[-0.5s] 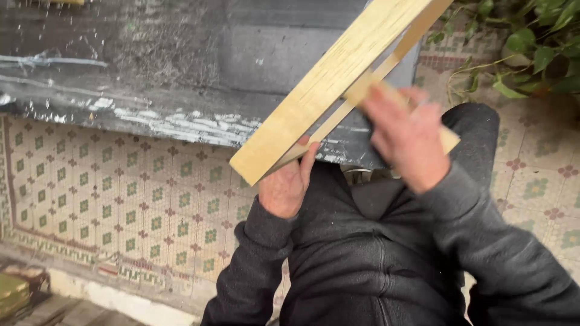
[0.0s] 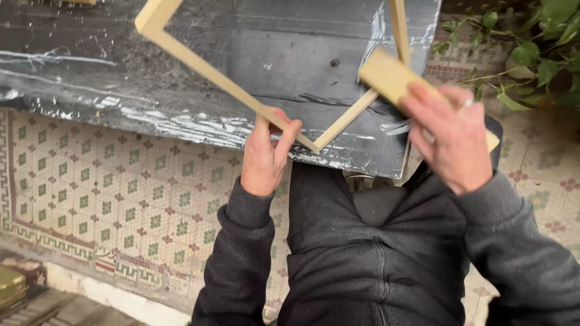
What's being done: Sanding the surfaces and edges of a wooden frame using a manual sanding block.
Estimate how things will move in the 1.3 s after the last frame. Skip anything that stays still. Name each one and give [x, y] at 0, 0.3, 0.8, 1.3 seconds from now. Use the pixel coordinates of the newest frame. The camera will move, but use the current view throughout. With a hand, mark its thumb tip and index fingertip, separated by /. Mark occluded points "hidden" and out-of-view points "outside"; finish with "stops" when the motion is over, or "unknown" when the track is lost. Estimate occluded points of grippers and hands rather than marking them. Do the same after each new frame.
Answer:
wooden frame: [276, 59] [273, 56] [263, 46] [264, 48]
sanding block: [426, 102] [426, 103] [404, 118] [383, 108]
left hand: [294, 123]/[282, 117] [288, 118]/[278, 113] stops
right hand: [404, 138]/[391, 112] [408, 138]/[394, 110] [391, 143]/[377, 117] [396, 123]/[379, 96]

